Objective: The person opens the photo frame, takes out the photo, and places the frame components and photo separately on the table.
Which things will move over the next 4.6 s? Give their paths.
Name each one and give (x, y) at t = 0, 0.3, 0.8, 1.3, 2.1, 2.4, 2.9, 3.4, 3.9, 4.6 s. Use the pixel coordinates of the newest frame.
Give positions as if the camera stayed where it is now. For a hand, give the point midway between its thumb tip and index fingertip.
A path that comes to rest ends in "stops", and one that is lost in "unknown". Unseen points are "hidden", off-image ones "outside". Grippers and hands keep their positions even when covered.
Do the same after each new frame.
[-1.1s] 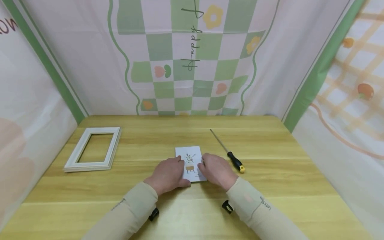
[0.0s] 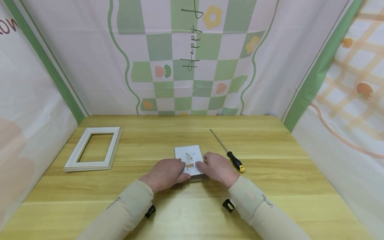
brown backing board with stand: (194, 178) (194, 178) (193, 179) (186, 179) stops
left hand: (192, 177) (193, 177) (192, 176) (189, 171) (185, 158) (185, 159) (184, 156) (184, 155) (183, 151) (182, 151)

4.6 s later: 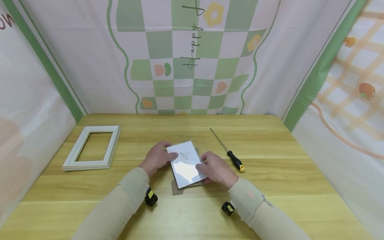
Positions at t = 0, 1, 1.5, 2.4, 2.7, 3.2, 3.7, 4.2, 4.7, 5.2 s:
clear plastic sheet: (187, 164) (187, 163) (190, 162) (198, 149) (202, 142) (198, 139) (192, 139) (183, 139) (154, 140) (140, 143)
left hand: (182, 150) (177, 149) (183, 162) (186, 163) (187, 163) (187, 161) (189, 154) (178, 146) (150, 140) (136, 139)
right hand: (207, 164) (214, 163) (215, 164) (223, 151) (226, 147) (222, 146) (213, 145) (205, 147) (206, 153) (207, 157)

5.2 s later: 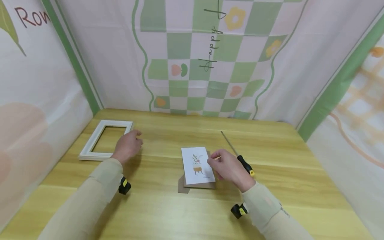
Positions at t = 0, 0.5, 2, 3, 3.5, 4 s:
plant picture photo: (197, 165) (197, 165) (197, 165) (198, 164) (195, 154) (194, 151)
left hand: (148, 136) (147, 144) (167, 154) (192, 168) (190, 162) (187, 154)
right hand: (217, 159) (217, 161) (217, 169) (217, 171) (216, 165) (215, 163)

